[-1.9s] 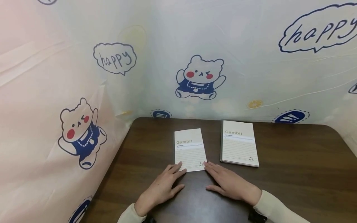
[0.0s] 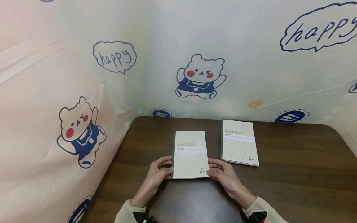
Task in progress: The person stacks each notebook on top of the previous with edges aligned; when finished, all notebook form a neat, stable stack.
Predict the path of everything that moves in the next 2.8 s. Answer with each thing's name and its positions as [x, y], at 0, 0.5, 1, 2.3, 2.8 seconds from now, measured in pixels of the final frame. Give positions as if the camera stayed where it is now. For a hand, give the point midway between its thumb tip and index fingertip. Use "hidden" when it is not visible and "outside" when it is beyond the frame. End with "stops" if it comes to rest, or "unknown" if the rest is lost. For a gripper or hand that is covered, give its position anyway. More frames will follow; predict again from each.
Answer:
cream Gambit notebook: [190, 154] [207, 146] [228, 142] [239, 142] [239, 142]
left hand: [168, 163] [186, 155] [206, 149] [218, 146] [218, 146]
right hand: [202, 167] [220, 159] [240, 153] [251, 154] [251, 153]

